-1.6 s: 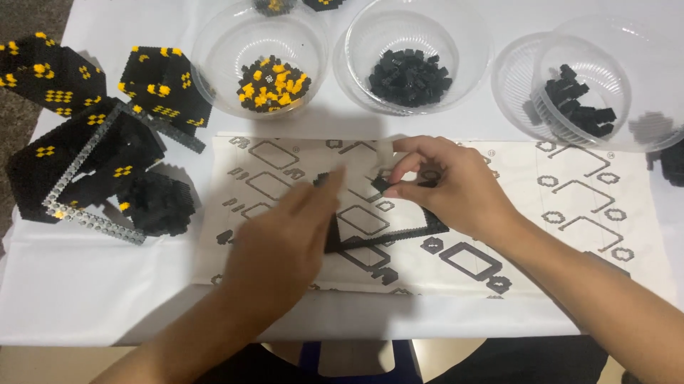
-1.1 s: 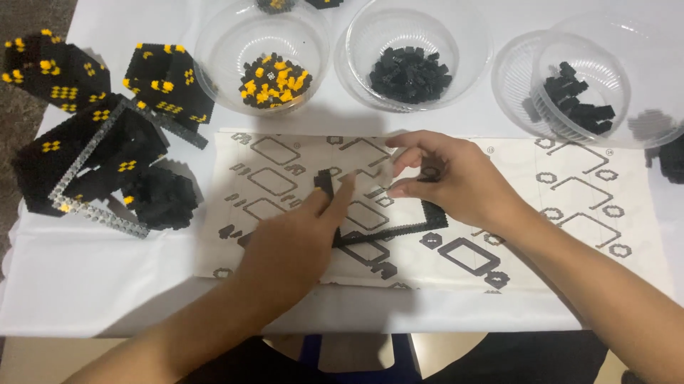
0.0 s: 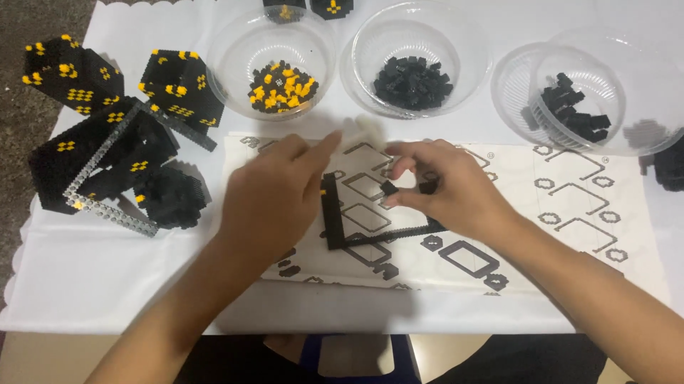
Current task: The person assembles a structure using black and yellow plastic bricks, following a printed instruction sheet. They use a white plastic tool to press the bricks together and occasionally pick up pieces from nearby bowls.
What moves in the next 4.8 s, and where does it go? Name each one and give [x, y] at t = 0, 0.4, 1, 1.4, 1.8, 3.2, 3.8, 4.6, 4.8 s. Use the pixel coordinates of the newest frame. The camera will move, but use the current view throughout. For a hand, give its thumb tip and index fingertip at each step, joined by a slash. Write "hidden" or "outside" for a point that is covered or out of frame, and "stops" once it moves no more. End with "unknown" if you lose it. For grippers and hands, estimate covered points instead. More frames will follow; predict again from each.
white plastic hammer tool: [353, 139] [369, 138] [381, 144] [365, 142] [365, 142] [376, 146] [366, 155] stops
small black brick: [388, 189] [397, 175] [395, 158] [390, 161] [389, 160] hidden hidden hidden hidden
small black brick: hidden hidden hidden hidden hidden hidden hidden [581, 50] [565, 41]
left hand: [311, 167]/[335, 134] [341, 153]/[346, 139] [383, 170]/[390, 138] [375, 166]/[372, 135] [378, 167]/[372, 136] [361, 142]/[361, 123] [355, 136]/[352, 115] [355, 138]/[359, 124] [361, 165]/[363, 142]
right hand: [385, 203]/[388, 172] [406, 186]/[400, 144] [400, 182]/[402, 139] [398, 182]/[399, 143] [396, 179]/[398, 141] [619, 102]/[600, 96] [585, 93]/[566, 73] [585, 64]/[578, 41] [562, 51]/[565, 32]

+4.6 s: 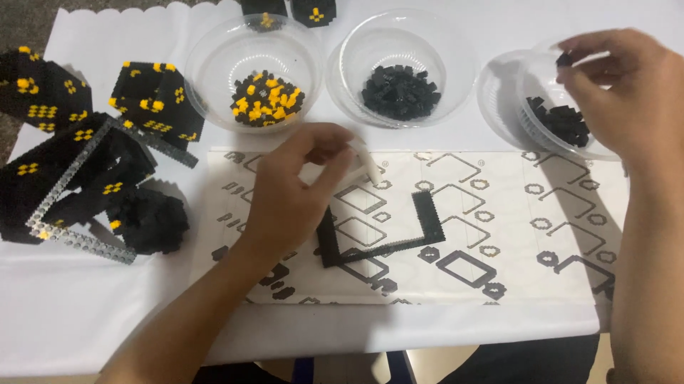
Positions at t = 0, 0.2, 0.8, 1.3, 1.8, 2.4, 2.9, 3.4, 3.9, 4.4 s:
white plastic hammer tool: [356, 171] [353, 170] [325, 161] [326, 156] [314, 153] [314, 159] [294, 163] stops
black U-shaped brick frame: [385, 250] [385, 250] [385, 250] [385, 250] [385, 250] [385, 250] [385, 248] [390, 242] [359, 256] [366, 255]
small black brick: [564, 60] [551, 52] hidden hidden hidden hidden hidden hidden hidden hidden
small black brick: hidden hidden hidden hidden hidden hidden [411, 139] [405, 150] [406, 146] [386, 179]
left hand: [348, 155]/[351, 140] [353, 180]/[354, 157] [315, 165]/[328, 138] [313, 161]/[325, 134] [297, 164]/[312, 131] [314, 159]/[313, 130] [370, 256]/[360, 206] [393, 280]/[372, 226] [348, 244]/[353, 208] [344, 278]/[361, 247]
right hand: [568, 73]/[561, 51] [548, 62]/[550, 43] [459, 117]/[459, 110] [400, 106]/[387, 104] [392, 73]/[370, 74] [384, 85]/[378, 66] [410, 143]/[407, 136] [413, 145]/[413, 143] [411, 140]/[404, 127] [386, 177]/[385, 177]

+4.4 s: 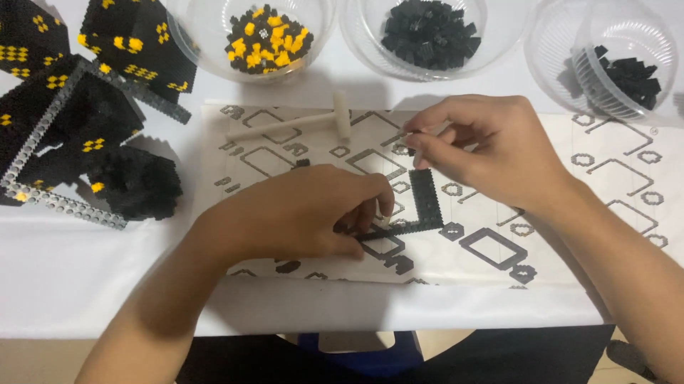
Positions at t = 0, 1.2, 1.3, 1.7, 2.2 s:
white plastic hammer tool: [299, 122] [306, 125] [304, 124] [357, 224] [371, 243]
left hand: [356, 258]/[377, 223] [267, 126]/[281, 100] [240, 131]/[282, 100] [290, 254]/[328, 222] [306, 270]/[343, 238]

